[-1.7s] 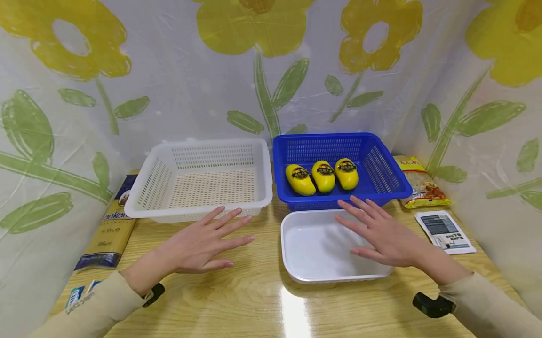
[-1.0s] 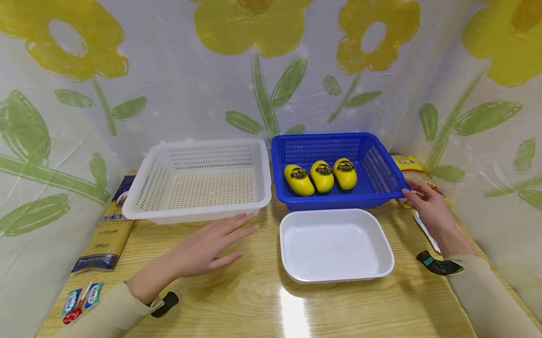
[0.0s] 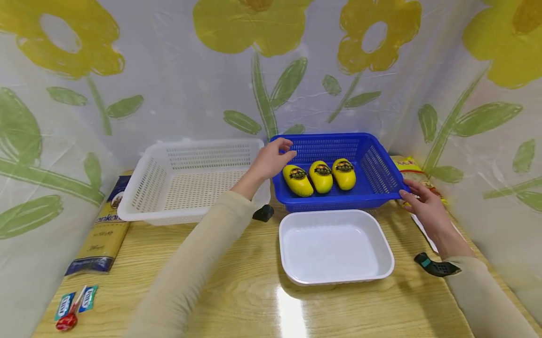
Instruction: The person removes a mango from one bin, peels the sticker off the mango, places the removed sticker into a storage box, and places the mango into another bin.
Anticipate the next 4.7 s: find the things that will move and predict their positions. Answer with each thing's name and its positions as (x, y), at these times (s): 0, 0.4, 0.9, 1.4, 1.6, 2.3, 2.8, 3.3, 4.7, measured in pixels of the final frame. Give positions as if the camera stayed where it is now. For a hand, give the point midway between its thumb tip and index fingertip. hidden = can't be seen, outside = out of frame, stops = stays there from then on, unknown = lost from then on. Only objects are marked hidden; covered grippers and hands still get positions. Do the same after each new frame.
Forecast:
yellow mango: (298, 180) (298, 180) (298, 180) (301, 182) (302, 182) (305, 181) (305, 176) (303, 175) (275, 190)
round black and gold sticker: (297, 174) (297, 174) (297, 174) (305, 174) (306, 174) (308, 172) (309, 167) (307, 166) (278, 184)
left hand: (288, 149) (287, 147) (295, 154) (299, 167) (300, 172) (303, 174) (304, 170) (304, 168) (275, 187)

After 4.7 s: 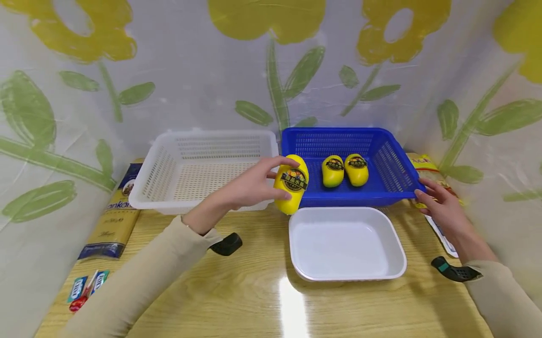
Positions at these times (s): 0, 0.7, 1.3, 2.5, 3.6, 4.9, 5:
yellow mango: (290, 185) (256, 255) (259, 251) stops
round black and gold sticker: (293, 179) (258, 249) (261, 244) stops
left hand: (288, 182) (253, 248) (257, 244) stops
right hand: (407, 185) (407, 184) (407, 184) (360, 186) (256, 233) stops

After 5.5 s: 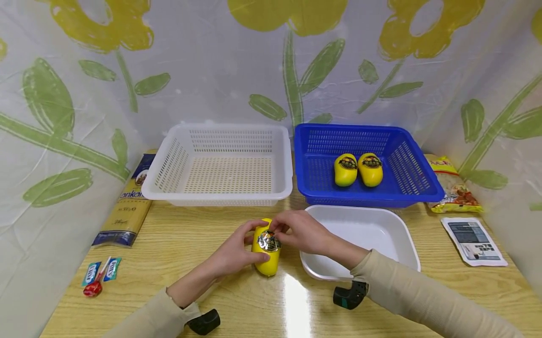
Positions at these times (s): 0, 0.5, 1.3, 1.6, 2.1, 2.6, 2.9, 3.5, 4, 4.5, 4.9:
round black and gold sticker: (269, 241) (269, 240) (268, 240) (268, 240) (291, 236) (320, 238) (326, 239) (323, 242) stops
right hand: (267, 232) (267, 234) (265, 235) (265, 235) (287, 231) (313, 229) (319, 232) (316, 233) stops

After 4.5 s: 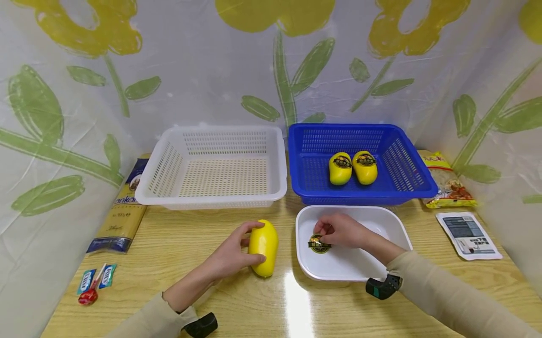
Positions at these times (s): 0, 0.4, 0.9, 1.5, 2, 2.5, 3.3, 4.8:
right hand: (312, 236) (312, 237) (315, 239) (312, 244) (312, 243) (305, 235) (267, 243) (250, 249)

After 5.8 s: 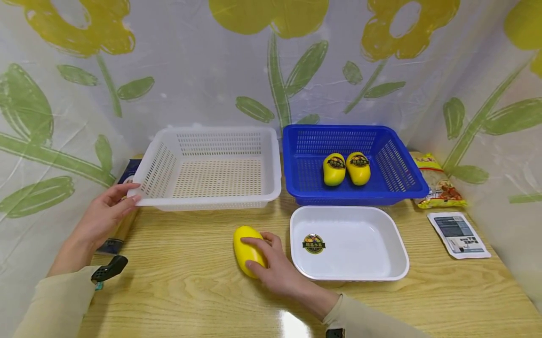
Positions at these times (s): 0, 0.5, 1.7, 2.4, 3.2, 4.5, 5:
yellow mango: (250, 253) (250, 258) (270, 222) (261, 176) (242, 159) (233, 181) (232, 182)
right hand: (239, 248) (238, 252) (262, 214) (253, 168) (231, 152) (224, 175) (223, 176)

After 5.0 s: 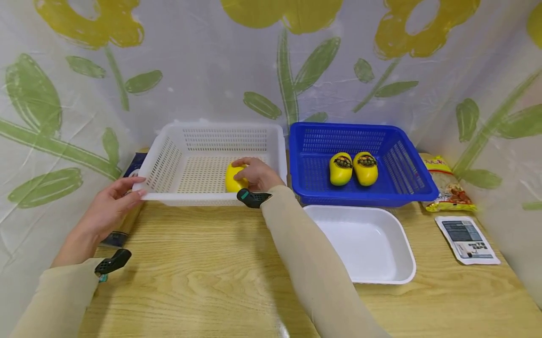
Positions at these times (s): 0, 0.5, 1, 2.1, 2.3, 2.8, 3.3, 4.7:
left hand: (142, 187) (142, 186) (142, 187) (143, 184) (146, 175) (158, 158) (242, 134) (328, 146)
right hand: (228, 172) (229, 171) (254, 142) (426, 182) (420, 185) stops

